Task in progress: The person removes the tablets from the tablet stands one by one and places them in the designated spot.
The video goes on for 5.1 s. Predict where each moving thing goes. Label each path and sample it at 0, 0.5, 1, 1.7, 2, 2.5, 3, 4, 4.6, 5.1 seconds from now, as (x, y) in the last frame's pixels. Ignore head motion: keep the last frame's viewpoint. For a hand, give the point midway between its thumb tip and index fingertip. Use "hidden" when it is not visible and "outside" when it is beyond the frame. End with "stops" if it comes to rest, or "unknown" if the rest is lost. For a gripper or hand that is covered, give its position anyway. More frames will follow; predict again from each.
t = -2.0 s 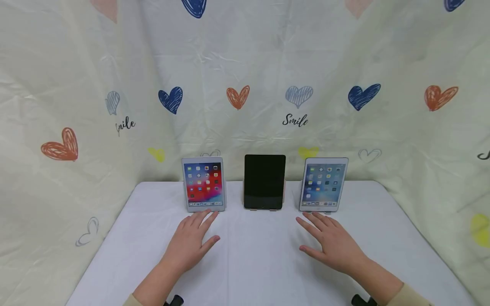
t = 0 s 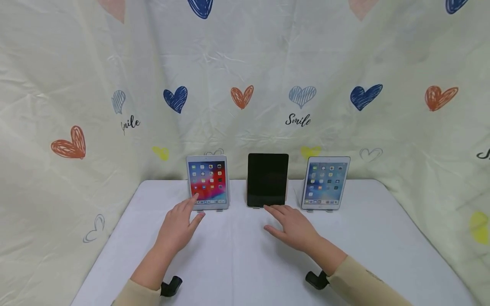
left hand: (207, 206) (201, 202) (194, 195) (192, 189) (191, 186) (192, 184) stops
right hand: (270, 219) (260, 213) (256, 209) (244, 199) (242, 194) (236, 187) (232, 180) stops

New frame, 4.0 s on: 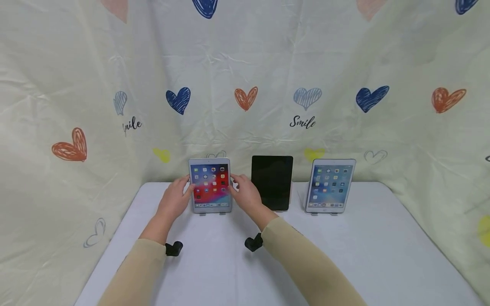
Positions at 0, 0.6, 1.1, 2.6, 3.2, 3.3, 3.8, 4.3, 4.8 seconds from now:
white tablet with red screen: (211, 185) (210, 186) (210, 187) (217, 189) (216, 196) (215, 199) (212, 209) (213, 218) (211, 230)
left hand: (198, 181) (196, 183) (195, 183) (201, 182) (200, 188) (199, 190) (196, 199) (196, 207) (195, 217)
right hand: (235, 181) (235, 182) (235, 182) (244, 181) (244, 187) (244, 189) (240, 197) (241, 207) (239, 217)

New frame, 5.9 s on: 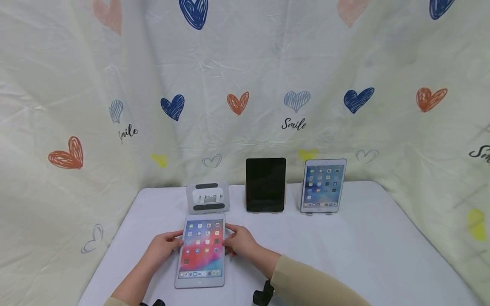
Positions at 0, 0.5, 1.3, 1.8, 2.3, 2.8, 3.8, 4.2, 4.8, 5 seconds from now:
left hand: (188, 238) (189, 245) (190, 245) (189, 244) (189, 244) (190, 240) (215, 228) (227, 224) (237, 219) (239, 217)
right hand: (229, 234) (228, 239) (228, 240) (230, 240) (230, 240) (236, 237) (261, 231) (279, 229) (297, 221) (299, 219)

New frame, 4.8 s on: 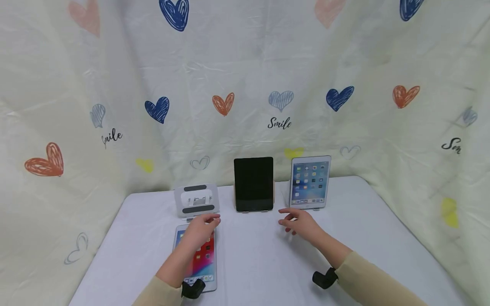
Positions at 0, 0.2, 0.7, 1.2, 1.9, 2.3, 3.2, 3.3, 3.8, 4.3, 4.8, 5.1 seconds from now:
left hand: (227, 219) (229, 217) (233, 211) (235, 202) (236, 192) (237, 185) (242, 177) (242, 176) (242, 178) stops
right hand: (285, 218) (288, 216) (288, 208) (287, 199) (284, 189) (280, 182) (277, 175) (277, 175) (278, 177) stops

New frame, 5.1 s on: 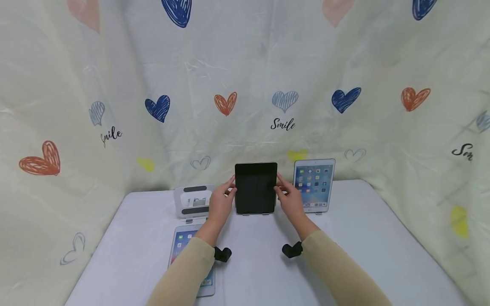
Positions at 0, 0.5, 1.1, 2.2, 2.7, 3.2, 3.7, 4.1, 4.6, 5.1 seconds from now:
black tablet: (256, 188) (256, 188) (255, 189) (257, 201) (259, 209) (259, 218) (262, 229) (263, 237) (263, 244) (263, 248)
left hand: (242, 182) (242, 181) (240, 183) (243, 194) (244, 199) (244, 208) (245, 218) (246, 226) (245, 236) (246, 241)
right hand: (282, 180) (282, 179) (282, 179) (285, 190) (286, 195) (286, 203) (288, 214) (288, 221) (285, 229) (286, 233)

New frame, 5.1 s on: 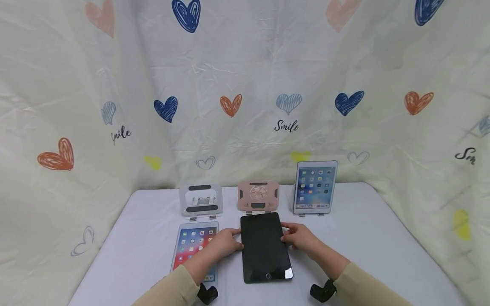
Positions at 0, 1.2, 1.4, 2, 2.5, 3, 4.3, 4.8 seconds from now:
left hand: (249, 240) (250, 243) (250, 243) (250, 243) (249, 240) (248, 235) (273, 209) (281, 198)
right hand: (288, 232) (288, 237) (288, 237) (288, 237) (290, 236) (295, 235) (320, 211) (333, 199)

